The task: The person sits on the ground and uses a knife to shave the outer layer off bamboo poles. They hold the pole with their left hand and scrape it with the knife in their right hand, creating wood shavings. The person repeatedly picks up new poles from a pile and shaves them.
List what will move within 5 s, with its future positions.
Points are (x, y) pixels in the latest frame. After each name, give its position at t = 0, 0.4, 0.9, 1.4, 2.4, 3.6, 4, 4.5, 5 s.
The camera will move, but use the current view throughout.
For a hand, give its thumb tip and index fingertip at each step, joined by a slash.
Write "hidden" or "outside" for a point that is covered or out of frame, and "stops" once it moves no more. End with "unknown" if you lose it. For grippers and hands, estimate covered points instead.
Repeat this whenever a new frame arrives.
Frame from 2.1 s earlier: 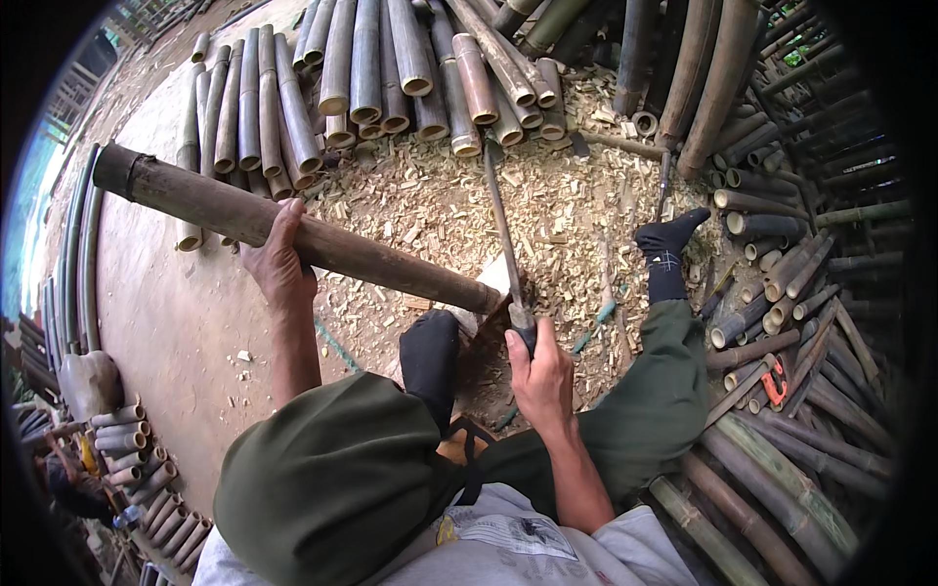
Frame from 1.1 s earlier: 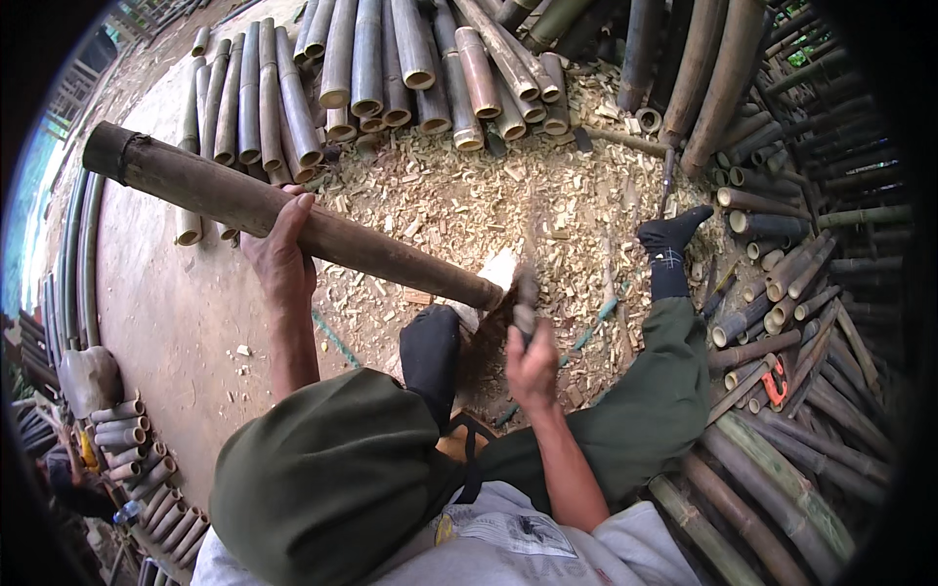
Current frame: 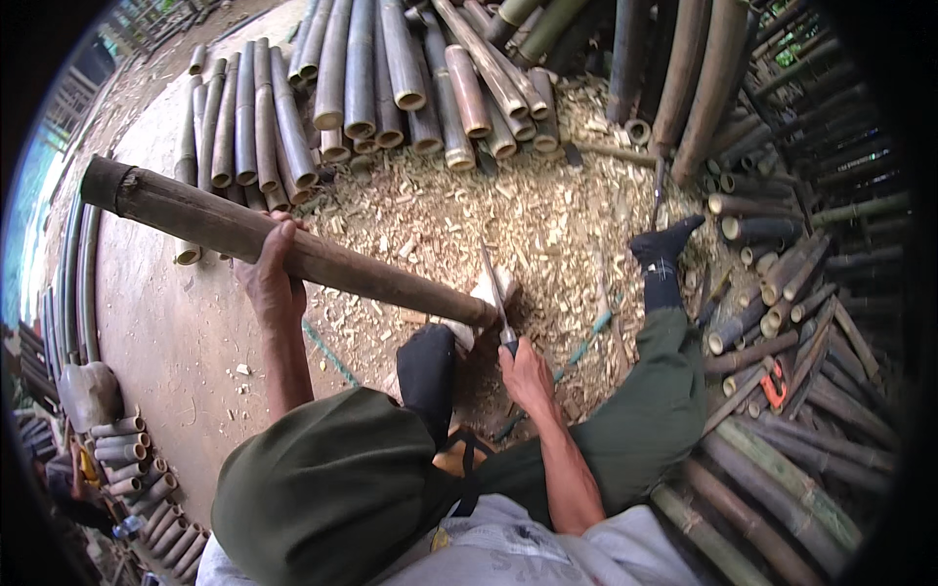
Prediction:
long knife with dark handle: (497, 297) (496, 305) (501, 303) (526, 298) (537, 294) (497, 298) (501, 305) (495, 304) (498, 291)
brown bamboo pole with dark end: (293, 252) (294, 254) (284, 249) (290, 240) (279, 199) (331, 237) (324, 234) (316, 233) (305, 235)
left hand: (284, 223)/(266, 212) (288, 230)/(272, 208) (285, 236)/(251, 214) (300, 241)/(254, 208) (227, 192)/(234, 180) (321, 196)/(301, 200) (315, 196)/(302, 199) (309, 203)/(296, 200) (309, 204)/(287, 200)
right hand: (502, 346)/(519, 349) (500, 349)/(516, 351) (497, 361)/(499, 357) (511, 356)/(521, 353) stops

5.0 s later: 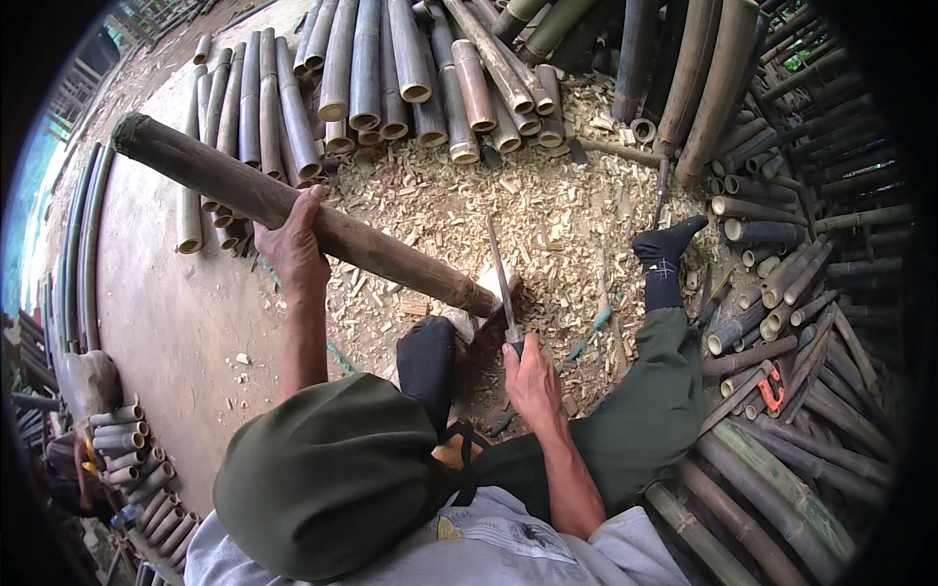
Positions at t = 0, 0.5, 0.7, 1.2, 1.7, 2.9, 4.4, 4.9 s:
long knife with dark handle: (504, 286) (505, 262) (505, 307) (521, 253) (523, 276) (504, 279) (507, 251) (528, 258)
left hand: (316, 192)/(294, 187) (315, 198)/(298, 185) (324, 198)/(307, 177) (336, 207)/(317, 205) (352, 210)/(334, 200) (329, 210)/(310, 205) (324, 220)/(307, 215) (336, 230)/(314, 210)
right hand: (508, 351)/(524, 351) (507, 332)/(522, 333) (504, 345)/(521, 344) (511, 338)/(529, 332) (503, 344)/(519, 343) (508, 343)/(525, 343) (511, 339)/(526, 337) (508, 346)/(524, 345)

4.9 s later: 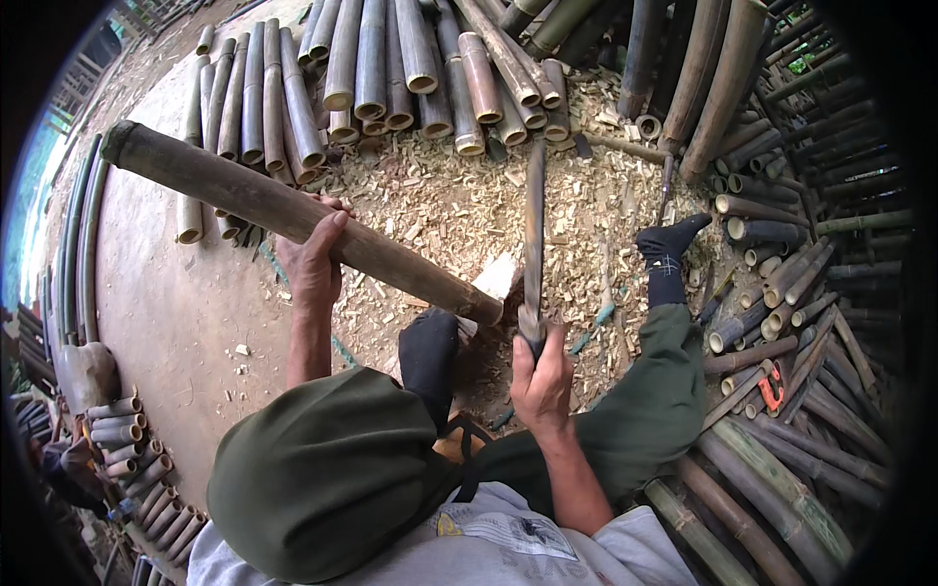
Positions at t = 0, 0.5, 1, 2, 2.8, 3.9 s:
long knife with dark handle: (533, 249) (542, 278) (530, 240) (527, 241) (503, 271) (495, 292)
brown bamboo pole with dark end: (308, 226) (303, 227) (297, 241) (291, 235) (294, 206) (498, 33)
left hand: (340, 216)/(318, 196) (341, 231)/(320, 193) (315, 222)/(296, 212) (326, 218)/(301, 205) (351, 223)/(331, 184) (496, 38)/(454, 15)
right hand: (513, 338)/(528, 337) (512, 339)/(530, 338) (521, 327)/(537, 321) (512, 328)/(529, 325) (500, 327)/(514, 329) (488, 345)/(496, 350)

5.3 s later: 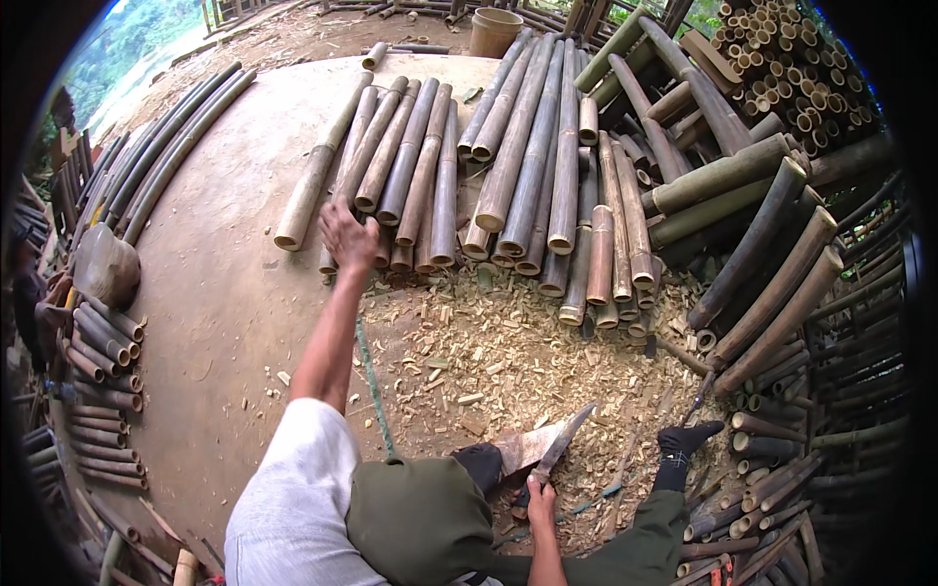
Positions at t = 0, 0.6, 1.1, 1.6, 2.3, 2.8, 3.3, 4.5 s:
brown bamboo pole with node ring: (388, 145) (388, 145) (388, 145) (402, 147) (394, 231) (446, 327) (440, 337) (465, 330)
slim grey-brown bamboo pole: (369, 141) (387, 144) (443, 161) (450, 178) stops
left hand: (365, 220)/(344, 198) (384, 178)/(386, 181) (433, 217)/(433, 222) (388, 214)/(381, 201) (409, 268)/(409, 273) (412, 249)/(411, 261) (426, 279)/(409, 276) (458, 296)/(440, 279)
right hand: (531, 477)/(528, 482) (532, 479)/(528, 484) (533, 479)/(530, 484) (530, 481)/(529, 485) (520, 476)/(521, 481) (540, 487)/(547, 483) (531, 488)/(541, 490) (538, 481)/(550, 483)

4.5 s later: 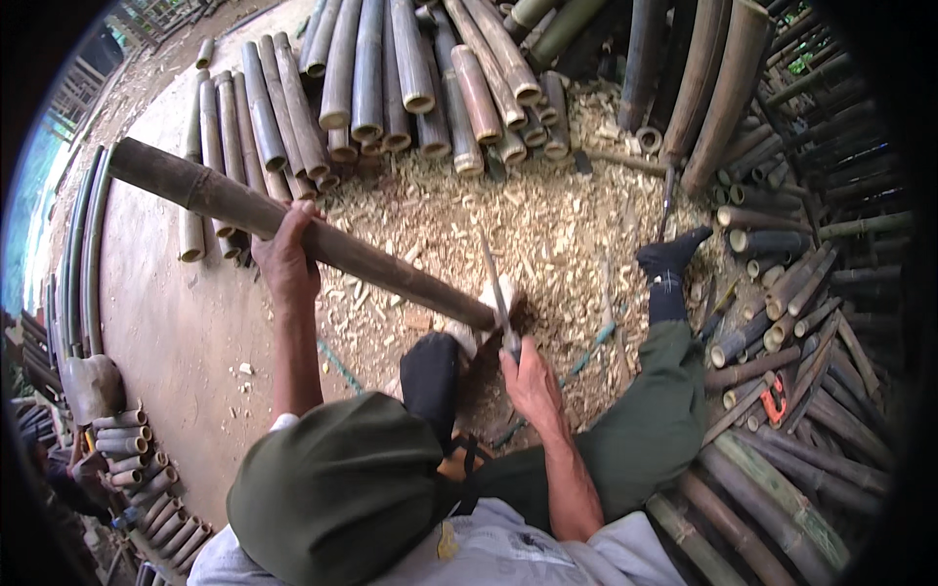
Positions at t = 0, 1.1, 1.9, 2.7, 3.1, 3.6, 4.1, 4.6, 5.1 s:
long knife with dark handle: (497, 293) (516, 308) (522, 276) (517, 262) (506, 271) (518, 264) (523, 305) (518, 312) (502, 315)
brown bamboo pole with node ring: (305, 236) (309, 235) (299, 247) (293, 249) (288, 257) (289, 254) (287, 254) (287, 258) (281, 264)
left hand: (303, 208)/(288, 202) (316, 204)/(294, 201) (291, 207)/(271, 204) (299, 228)/(280, 202) (276, 216)/(262, 217) (290, 226)/(266, 212) (299, 236)/(279, 201) (285, 225)/(264, 212) (285, 243)/(265, 204)

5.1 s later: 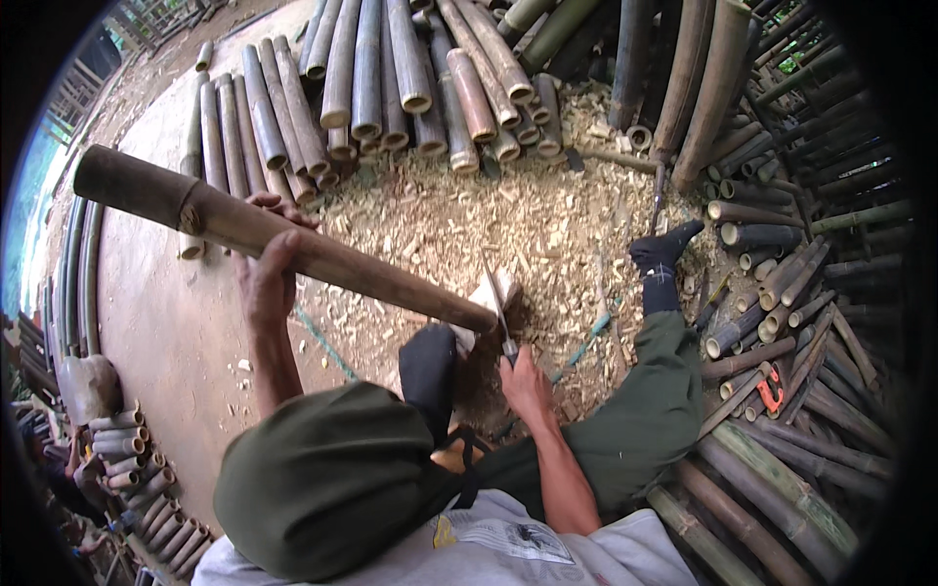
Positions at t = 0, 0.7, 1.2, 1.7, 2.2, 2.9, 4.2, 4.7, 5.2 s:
long knife with dark handle: (498, 308) (499, 275) (516, 256) (510, 309) (520, 296) (501, 304) (488, 287) (494, 274) (509, 261)
brown bamboo pole with node ring: (289, 246) (282, 254) (285, 257) (334, 221) (199, 125) (327, 245) (316, 234) (315, 229) (310, 236)
left hand: (293, 229)/(273, 194) (280, 232)/(255, 206) (281, 251)/(262, 209) (331, 217)/(277, 201) (242, 158)/(233, 141) (333, 216)/(318, 219) (345, 214)/(323, 206) (351, 224)/(328, 205) (328, 212)/(310, 212)
right hand: (501, 356)/(519, 360) (500, 341)/(518, 342) (506, 335)/(523, 335) (507, 354)/(517, 349) (498, 348)/(512, 336) (504, 358)/(515, 350) (499, 342)/(515, 343) (500, 344)/(516, 335) (505, 340)/(521, 334)

